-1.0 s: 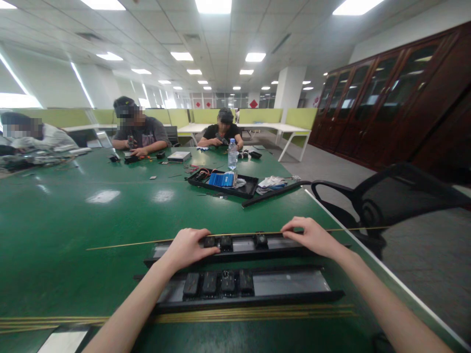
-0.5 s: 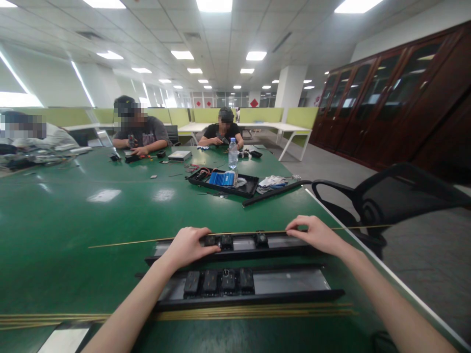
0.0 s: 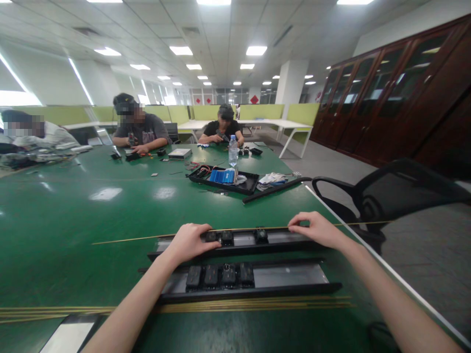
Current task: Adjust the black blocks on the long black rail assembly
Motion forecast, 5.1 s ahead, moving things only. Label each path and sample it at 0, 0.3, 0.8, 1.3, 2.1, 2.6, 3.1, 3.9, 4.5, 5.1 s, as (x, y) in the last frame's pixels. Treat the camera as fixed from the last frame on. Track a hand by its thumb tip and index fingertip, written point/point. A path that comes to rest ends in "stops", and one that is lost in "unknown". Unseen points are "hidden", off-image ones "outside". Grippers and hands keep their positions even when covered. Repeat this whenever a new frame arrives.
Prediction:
right hand: (289, 227)/(289, 230) (291, 227)/(291, 230) (292, 227)/(292, 230) (293, 227)/(294, 229) (294, 226)/(295, 229) (299, 226)/(299, 229) (301, 226)/(302, 229) (302, 225)/(300, 223) (302, 225)/(301, 224) (302, 225)/(303, 229)

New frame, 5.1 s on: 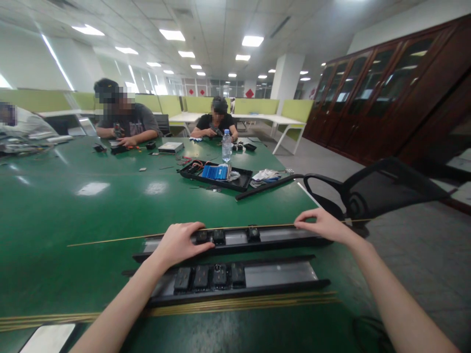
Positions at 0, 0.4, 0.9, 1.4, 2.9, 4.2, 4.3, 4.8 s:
right hand: (296, 223)/(297, 227) (293, 223)/(293, 227) (274, 226)/(266, 222) (269, 226)/(263, 226) (265, 226)/(260, 227) stops

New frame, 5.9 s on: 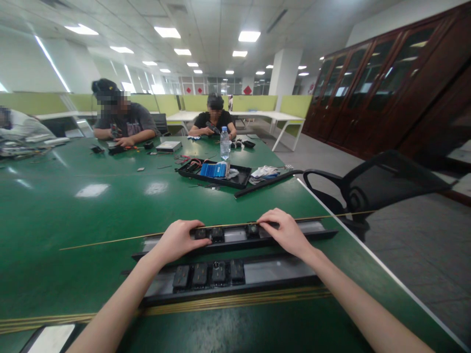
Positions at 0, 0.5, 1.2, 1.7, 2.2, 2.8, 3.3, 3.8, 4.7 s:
right hand: (261, 222)/(257, 225) (262, 222)/(261, 225) (266, 222)/(267, 224) (271, 221)/(273, 224) (279, 221)/(281, 223) (285, 220)/(287, 223) (289, 220)/(290, 222) (292, 219)/(293, 222) (303, 219)/(303, 221)

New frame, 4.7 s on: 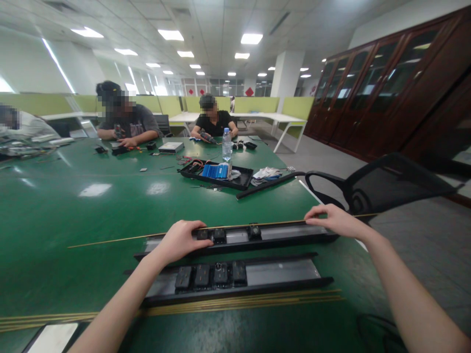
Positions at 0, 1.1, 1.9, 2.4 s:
right hand: (306, 222)/(306, 223) (311, 221)/(310, 223) (316, 221)/(315, 222) (316, 214)/(314, 215)

